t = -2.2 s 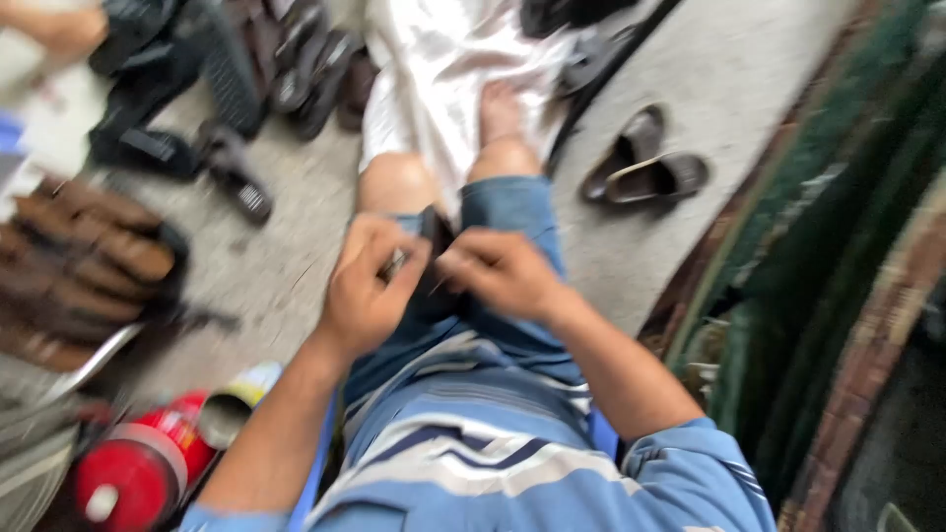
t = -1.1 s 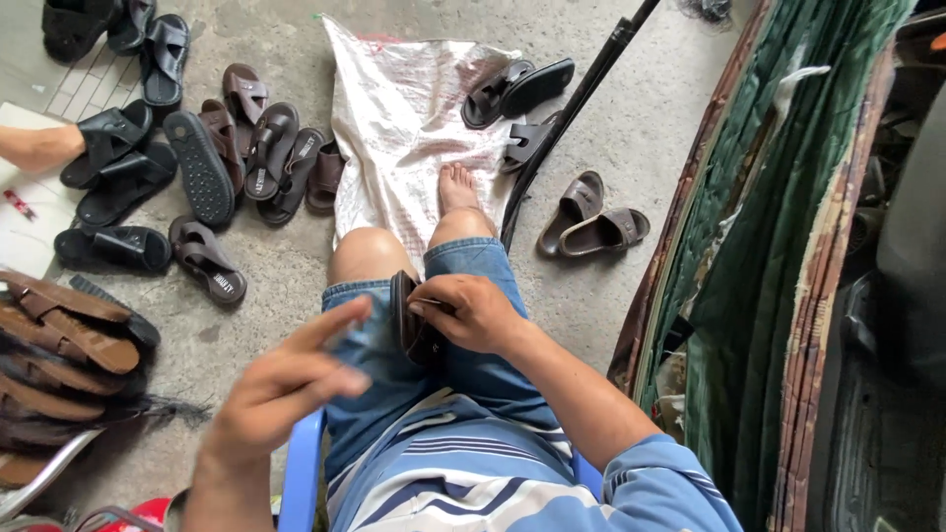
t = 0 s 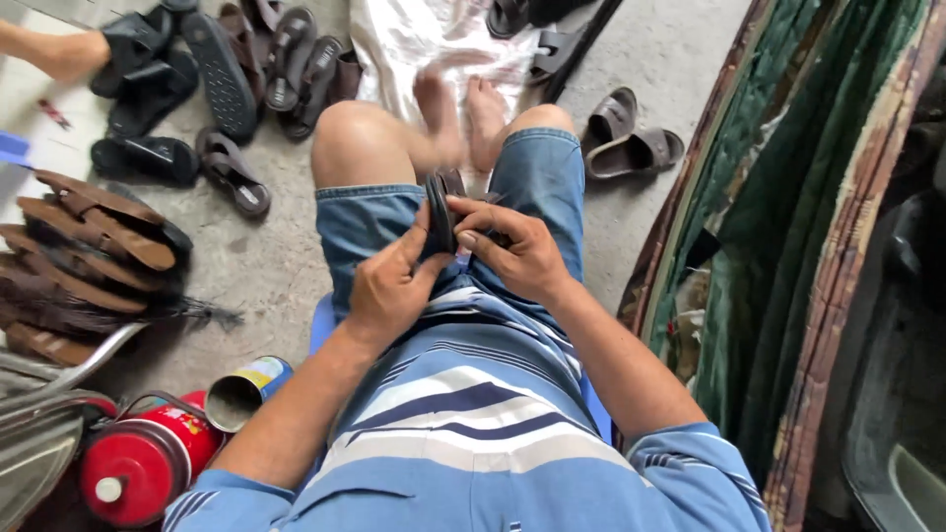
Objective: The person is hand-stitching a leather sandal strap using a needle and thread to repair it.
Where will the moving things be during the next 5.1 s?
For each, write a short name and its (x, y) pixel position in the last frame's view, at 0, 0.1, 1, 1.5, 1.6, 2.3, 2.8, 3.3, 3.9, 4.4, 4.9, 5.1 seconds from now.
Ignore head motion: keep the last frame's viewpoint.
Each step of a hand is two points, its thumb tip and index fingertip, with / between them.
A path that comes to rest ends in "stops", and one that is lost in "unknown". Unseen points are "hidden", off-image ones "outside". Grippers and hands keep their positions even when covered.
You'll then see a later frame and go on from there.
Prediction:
dark brown leather sandal: (445, 211) (444, 223) (438, 192) (433, 175) (433, 177) (432, 173) (427, 174) (417, 176) (432, 168) (425, 164) (433, 173) (428, 176)
stitching needle (awl): hidden hidden hidden hidden hidden hidden (415, 177) (405, 181) hidden hidden hidden (439, 178)
left hand: (447, 258)/(428, 209) (446, 269)/(426, 227) (299, 188)/(289, 184) (432, 214)/(418, 192) (431, 213)/(419, 191) (434, 209)/(427, 193) (360, 228)/(364, 224) (402, 202)/(395, 172) (439, 182)/(440, 173) (422, 199)/(422, 192) (395, 199)/(400, 176) (394, 200)/(408, 199)
right hand: (456, 233)/(454, 228) (457, 248)/(454, 243) (543, 190)/(523, 161) (467, 189)/(433, 177) (467, 191)/(436, 177) (460, 186)/(432, 174) (453, 182)/(432, 174) (433, 187)/(415, 178) (504, 164)/(468, 145) (435, 193)/(435, 189) (473, 160)/(474, 150) (443, 170)/(438, 166)

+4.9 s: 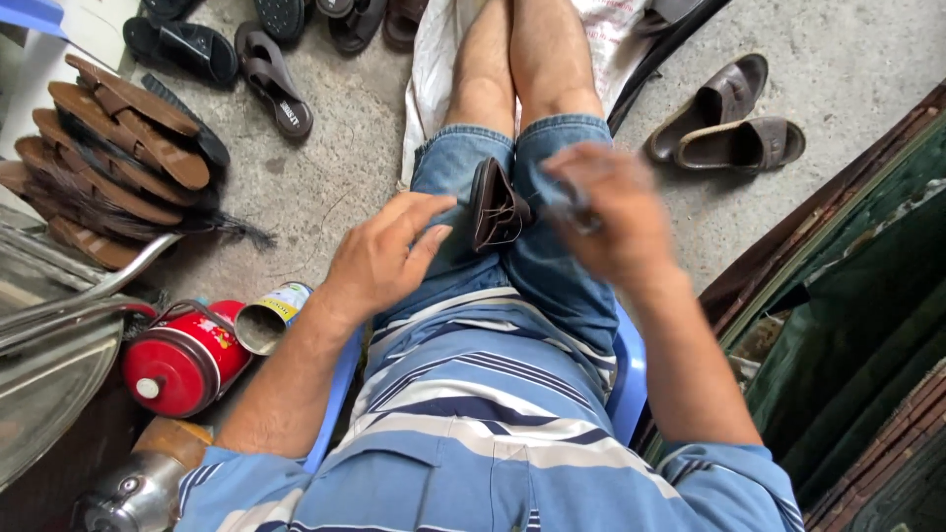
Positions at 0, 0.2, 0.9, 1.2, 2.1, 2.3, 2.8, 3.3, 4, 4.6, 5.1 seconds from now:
stitching needle (awl): hidden (501, 213) hidden hidden hidden (488, 205) (515, 211) (544, 218) (539, 210) (535, 204) hidden
left hand: (444, 229)/(455, 201) (442, 248)/(459, 250) (404, 195)/(426, 199) (462, 219)/(448, 191) (468, 236)/(472, 222) (422, 247)/(425, 239) (463, 230)/(489, 187) (504, 213)/(507, 202) (467, 255)/(478, 247) (386, 274)/(416, 290) (458, 233)/(460, 183)
right hand: (548, 201)/(553, 191) (508, 204)/(503, 198) (512, 235)/(509, 175) (523, 211)/(495, 197) (520, 219)/(496, 206) (526, 219)/(507, 210) (509, 224)/(491, 204) (590, 230)/(555, 194) (621, 149)/(610, 156) (510, 202)/(501, 194) (498, 213)/(497, 202)

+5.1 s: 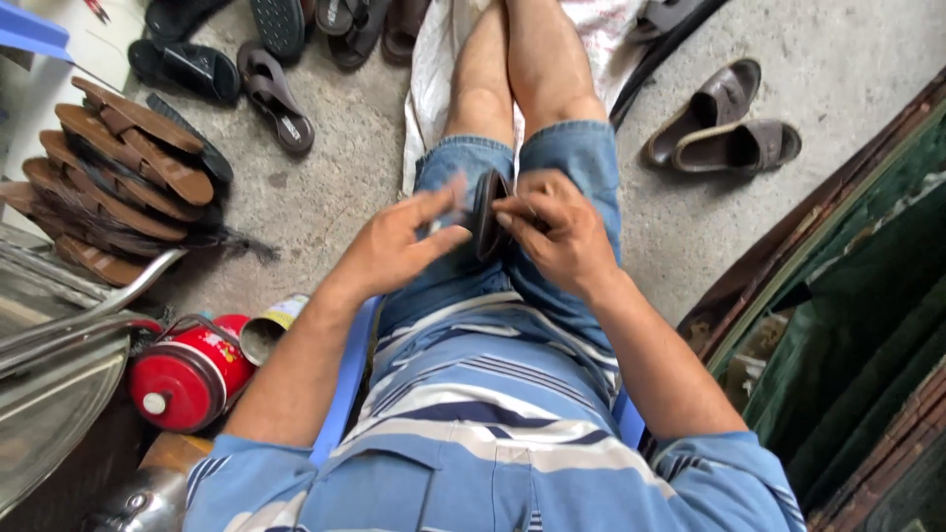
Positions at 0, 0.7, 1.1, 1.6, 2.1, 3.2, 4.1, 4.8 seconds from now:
dark brown leather sandal: (492, 213) (489, 191) (482, 190) (482, 186) (478, 184) (483, 187) (480, 186) (479, 196)
left hand: (461, 237)/(462, 187) (334, 178)/(348, 190) (464, 232)/(458, 184) (464, 223)/(460, 180) (469, 225)/(461, 178) (477, 239)/(482, 193) (469, 237)/(470, 230) (435, 245)/(442, 234)
right hand: (500, 216)/(499, 205) (541, 215)/(520, 172) (514, 223)/(474, 212) (511, 221)/(472, 206) (487, 218)/(474, 214) (569, 227)/(522, 198) (491, 222)/(496, 228) (498, 217)/(486, 209)

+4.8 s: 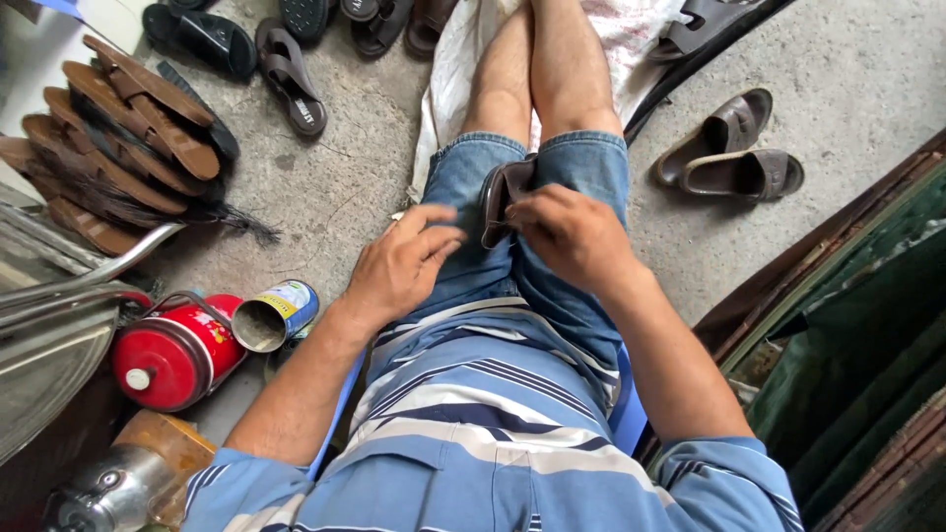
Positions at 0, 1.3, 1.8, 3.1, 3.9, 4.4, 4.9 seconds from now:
stitching needle (awl): hidden (512, 219) hidden (498, 205) (494, 209) (492, 211) (488, 213)
left hand: (456, 245)/(463, 234) (505, 242)/(506, 176) (493, 242)/(492, 178) (435, 225)/(453, 199) (492, 228)/(495, 184) (465, 229)/(470, 214) (467, 225)/(464, 191)
right hand: (520, 222)/(510, 213) (516, 226)/(516, 217) (609, 185)/(603, 174) (508, 236)/(493, 195) (536, 223)/(503, 211) (522, 225)/(509, 212) (518, 226)/(501, 211)

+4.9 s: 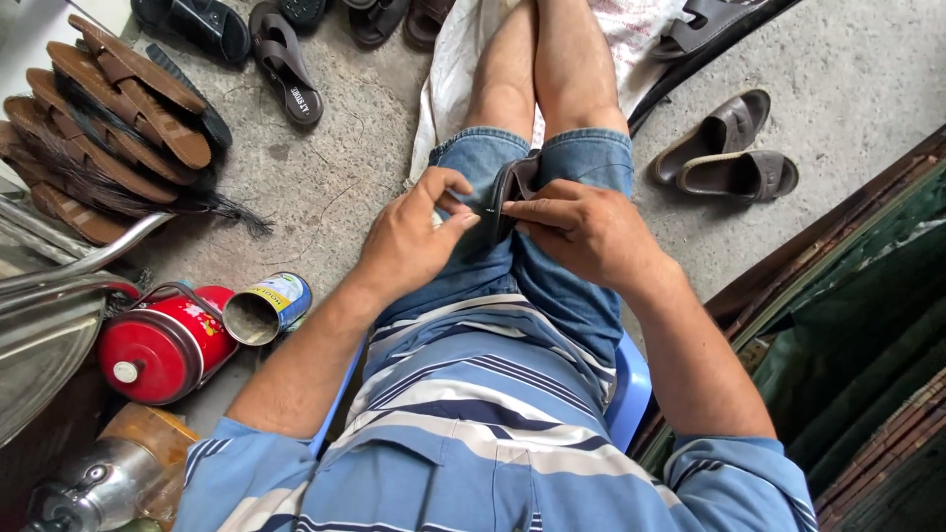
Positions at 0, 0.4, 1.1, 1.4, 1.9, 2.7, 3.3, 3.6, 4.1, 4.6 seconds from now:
dark brown leather sandal: (513, 189) (513, 197) (516, 189) (512, 189) (518, 186) (518, 190) (517, 183) (521, 193) (526, 184) (501, 223)
left hand: (471, 222)/(469, 187) (460, 229)/(496, 190) (492, 226)/(499, 171) (494, 226)/(499, 174) (506, 233)/(508, 184) (449, 253)/(451, 245) (491, 236)/(504, 197) (503, 234)/(513, 198) (508, 213)/(513, 209) (485, 281)/(490, 273)
right hand: (522, 224)/(506, 209) (608, 213)/(569, 177) (537, 215)/(507, 200) (539, 217)/(504, 199) (537, 228)/(515, 218) (533, 214)/(519, 206) (527, 225)/(509, 209) (603, 226)/(567, 196) (524, 222)/(514, 205) (545, 251)/(535, 247)

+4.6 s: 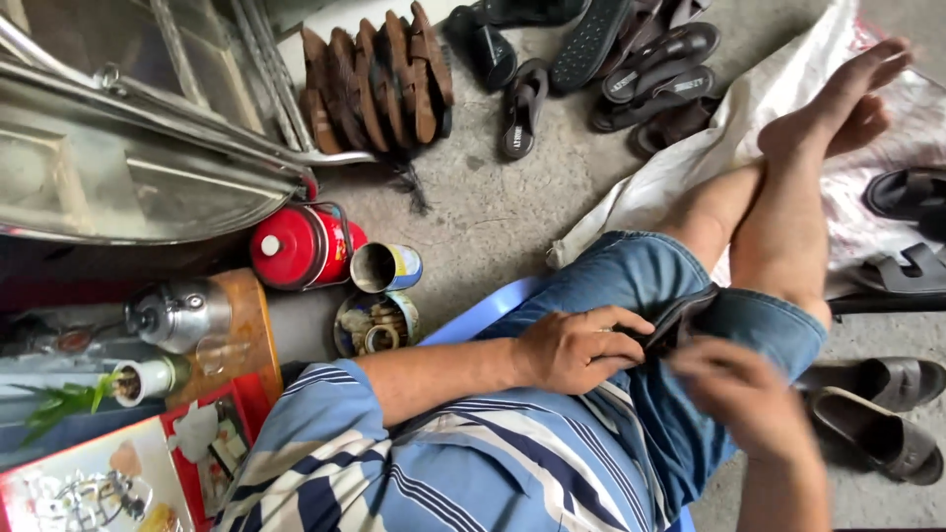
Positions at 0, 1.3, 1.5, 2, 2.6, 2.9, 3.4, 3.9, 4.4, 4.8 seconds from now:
dark brown leather sandal: (677, 325) (671, 318) (695, 308) (697, 305) (698, 309) (697, 311) (707, 309) (701, 317) (682, 318) (683, 315)
stitching needle (awl): hidden hidden (683, 323) hidden hidden hidden (672, 323) (650, 335) (621, 343) hidden
left hand: (629, 362)/(640, 359) (605, 322)/(640, 314) (572, 228)/(563, 247) (648, 331)/(678, 296) (647, 337)/(673, 304) (647, 342)/(675, 309) (594, 328)/(611, 331) (592, 352)/(603, 347) (603, 357)/(618, 332) (636, 359)/(650, 335)
right hand: (683, 373)/(673, 363) (658, 344)/(664, 331) (703, 340)/(691, 317) (697, 341)/(679, 313) (696, 355)/(672, 325) (673, 352)/(666, 332) (696, 347)/(690, 332) (666, 365)/(662, 346) (639, 368)/(633, 345) (710, 406)/(685, 356)

